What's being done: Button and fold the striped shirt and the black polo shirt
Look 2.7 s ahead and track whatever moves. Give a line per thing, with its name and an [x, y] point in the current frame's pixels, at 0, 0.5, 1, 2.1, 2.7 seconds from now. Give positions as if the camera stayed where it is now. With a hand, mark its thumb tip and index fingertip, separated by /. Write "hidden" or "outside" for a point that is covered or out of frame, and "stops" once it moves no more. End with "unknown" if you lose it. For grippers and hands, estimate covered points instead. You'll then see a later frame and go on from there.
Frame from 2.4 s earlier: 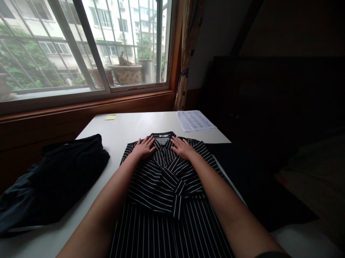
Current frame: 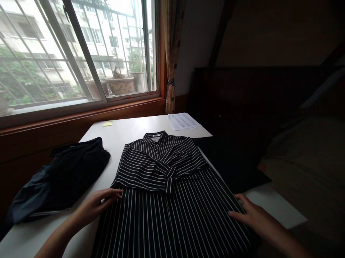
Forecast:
black and white striped shirt: [166, 191] [166, 191] [170, 197] [181, 200] [178, 198]
left hand: [116, 198]/[123, 192] [110, 206]/[118, 198] [98, 222]/[109, 208] unknown
right hand: [231, 209]/[231, 198] [234, 211]/[226, 207] [241, 219]/[236, 221] [233, 175]/[240, 181] [231, 176]/[239, 183]

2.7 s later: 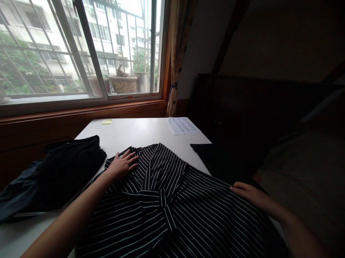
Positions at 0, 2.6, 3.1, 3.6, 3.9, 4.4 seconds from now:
black and white striped shirt: [172, 204] [181, 180] [176, 186] [174, 193] [173, 191] [173, 189]
left hand: [137, 165]/[139, 157] [89, 195]/[103, 188] unknown
right hand: [229, 188]/[236, 195] [227, 164]/[232, 158] [227, 158]/[228, 153] [219, 151]/[222, 148] [212, 149]/[212, 144] [213, 144]/[212, 143]

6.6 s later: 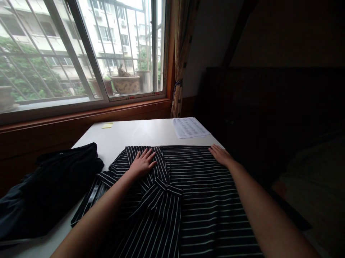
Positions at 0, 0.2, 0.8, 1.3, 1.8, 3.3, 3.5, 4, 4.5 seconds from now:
black and white striped shirt: [175, 192] [175, 192] [180, 196] [181, 196] [182, 200] hidden [182, 204] [183, 203] [184, 201]
right hand: [210, 149]/[209, 147] [221, 151]/[222, 148] [246, 177]/[248, 178] [252, 181]/[254, 185] [263, 189]/[263, 191] unknown

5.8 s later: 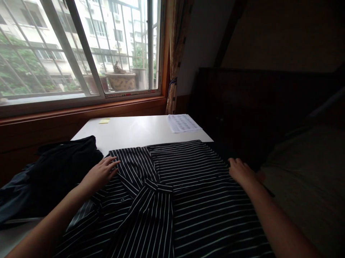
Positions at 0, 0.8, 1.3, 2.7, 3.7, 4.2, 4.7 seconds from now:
left hand: [118, 169]/[120, 162] [117, 151]/[117, 151] [117, 148]/[118, 148] [136, 210]/[144, 194] [134, 232]/[145, 213] [144, 243]/[160, 228] outside
right hand: [231, 166]/[229, 163] [198, 140]/[199, 137] [197, 137]/[196, 135] [234, 172]/[234, 172] [230, 168]/[231, 161] [254, 209]/[250, 186] [266, 214]/[257, 187]

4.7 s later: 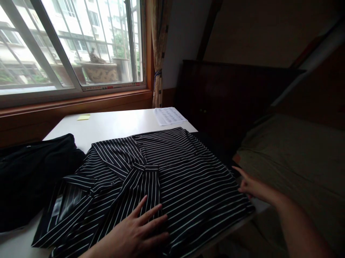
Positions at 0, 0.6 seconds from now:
left hand: [155, 254]/[172, 237] [169, 253]/[184, 240]
right hand: [239, 187]/[233, 167] [185, 198]/[180, 180]

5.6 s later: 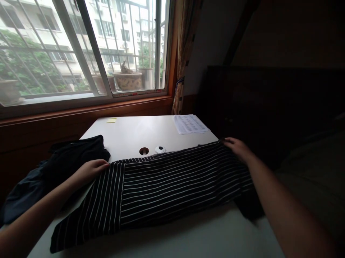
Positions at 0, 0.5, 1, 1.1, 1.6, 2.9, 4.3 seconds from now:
black and white striped shirt: [164, 186] [164, 188] [165, 183] [164, 183] [166, 181] [166, 178] [165, 181]
left hand: [111, 164]/[109, 169] [115, 158]/[111, 162] [120, 157]/[116, 162] [120, 158]/[117, 162] [119, 156]/[117, 160] [71, 215]/[68, 201] [122, 179]/[123, 167]
right hand: [222, 141]/[221, 141] [215, 145]/[214, 145] [210, 146]/[210, 144] [209, 146]/[209, 142] [210, 144]/[211, 145] [163, 209]/[156, 190] [208, 165]/[206, 156]

